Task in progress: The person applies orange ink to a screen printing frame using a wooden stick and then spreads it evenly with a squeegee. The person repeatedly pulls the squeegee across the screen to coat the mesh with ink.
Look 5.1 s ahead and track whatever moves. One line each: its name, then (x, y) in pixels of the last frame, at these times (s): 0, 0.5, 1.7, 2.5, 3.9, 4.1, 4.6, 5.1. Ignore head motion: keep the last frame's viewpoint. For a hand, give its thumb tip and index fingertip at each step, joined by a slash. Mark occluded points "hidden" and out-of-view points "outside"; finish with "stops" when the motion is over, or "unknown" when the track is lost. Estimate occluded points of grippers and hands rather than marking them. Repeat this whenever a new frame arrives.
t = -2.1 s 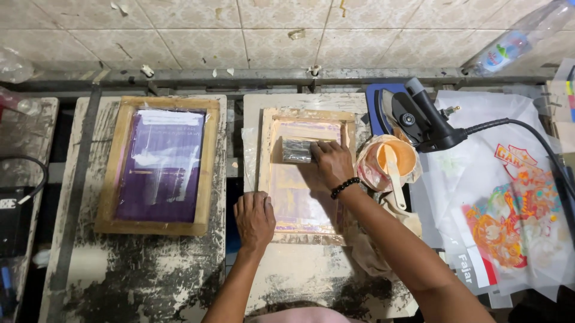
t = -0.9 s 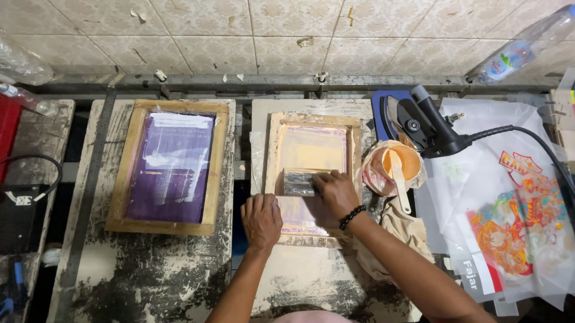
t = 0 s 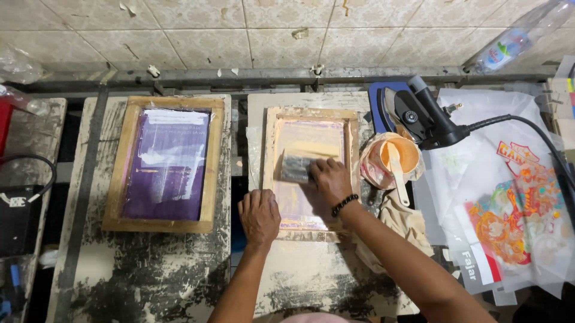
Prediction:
small metal-handled squeegee: (301, 168) (301, 162) (304, 181) (303, 145) (305, 179) (300, 156) (304, 147) (303, 152)
right hand: (314, 175)/(313, 173) (315, 167)/(312, 167) (322, 186)/(324, 188) (317, 148)/(314, 146) (325, 182)/(324, 180) (313, 161)/(311, 158) (320, 149)/(320, 150) (316, 156)/(314, 154)

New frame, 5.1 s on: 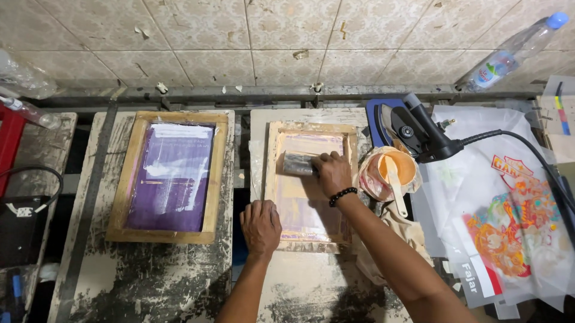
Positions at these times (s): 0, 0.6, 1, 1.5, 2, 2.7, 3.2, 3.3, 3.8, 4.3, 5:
small metal-handled squeegee: (303, 164) (300, 147) (303, 198) (304, 195) (302, 188) (305, 170) (301, 199) (305, 196) (305, 185) (303, 196) (302, 163)
right hand: (316, 169)/(314, 167) (319, 149)/(316, 148) (319, 204)/(320, 203) (321, 198)/(317, 195) (319, 195)/(316, 191) (321, 176)/(319, 172) (317, 206)/(319, 204) (325, 200)/(326, 197) (320, 187)/(321, 188) (318, 198)/(318, 199) (319, 168)/(319, 167)

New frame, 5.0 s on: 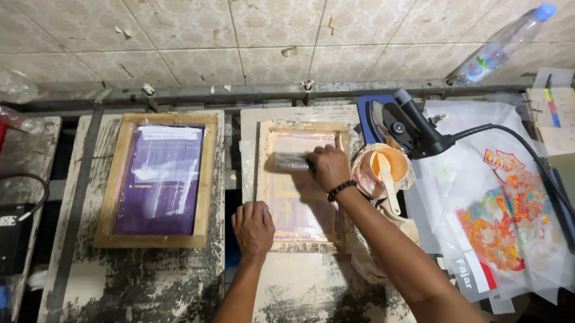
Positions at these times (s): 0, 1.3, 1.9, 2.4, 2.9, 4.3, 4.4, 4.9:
small metal-handled squeegee: (295, 162) (291, 155) (302, 178) (299, 180) (298, 144) (296, 178) (294, 162) (292, 151)
right hand: (312, 167)/(312, 166) (308, 156)/(307, 154) (319, 192)/(319, 182) (316, 190)/(314, 180) (313, 152)/(309, 138) (311, 181)/(311, 180) (309, 164)/(307, 161) (312, 157)/(309, 151)

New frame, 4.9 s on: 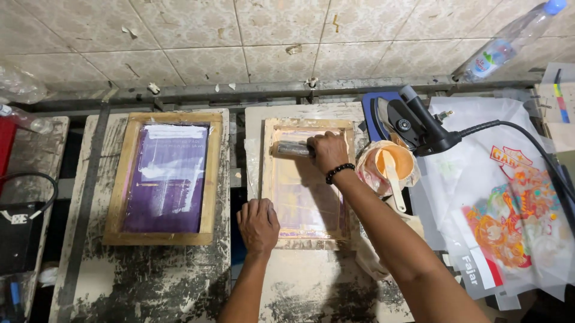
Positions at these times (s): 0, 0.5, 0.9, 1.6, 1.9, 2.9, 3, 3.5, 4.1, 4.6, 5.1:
small metal-handled squeegee: (296, 149) (300, 159) (300, 158) (297, 164) (302, 163) (302, 188) (302, 164) (299, 195) (296, 163) (301, 196) (300, 187)
right hand: (316, 155)/(314, 149) (317, 162)/(314, 161) (316, 165)/(315, 160) (310, 169)/(308, 165) (319, 172)/(317, 163) (320, 192)/(317, 189) (319, 171)/(316, 166) (320, 199)/(320, 196) (314, 157)/(311, 159) (312, 191)/(316, 191) (311, 183)/(313, 180)

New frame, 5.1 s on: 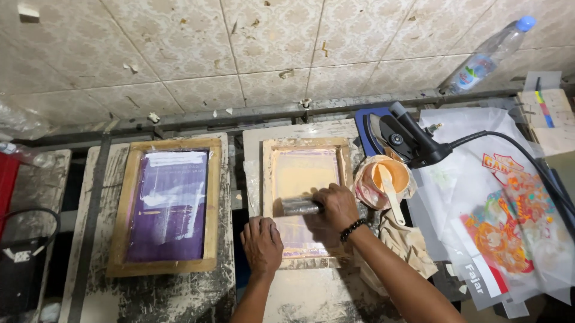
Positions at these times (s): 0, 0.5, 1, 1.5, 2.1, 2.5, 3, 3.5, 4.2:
small metal-handled squeegee: (302, 206) (300, 206) (300, 199) (297, 186) (301, 203) (297, 167) (299, 186) (300, 181) (302, 176)
right hand: (312, 201)/(314, 198) (313, 202)/(312, 199) (312, 209)/(308, 191) (312, 182)/(313, 182) (315, 207)/(309, 196) (313, 166)/(311, 164) (314, 179)/(309, 177) (319, 186)/(316, 181) (318, 182)/(315, 179)

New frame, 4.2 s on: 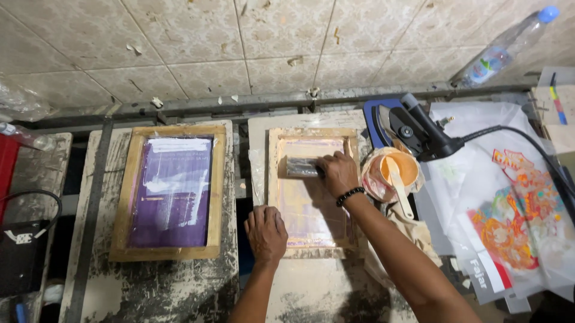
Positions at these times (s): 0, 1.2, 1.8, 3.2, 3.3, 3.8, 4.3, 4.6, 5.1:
small metal-handled squeegee: (306, 167) (305, 168) (310, 165) (305, 211) (308, 202) (308, 186) (306, 211) (303, 171) (305, 158)
right hand: (323, 172)/(319, 170) (318, 172)/(316, 172) (332, 173)/(328, 167) (324, 216)/(323, 212) (327, 207)/(327, 199) (325, 193)/(322, 185) (325, 218)/(325, 210) (317, 179)/(315, 174) (323, 163)/(320, 158)

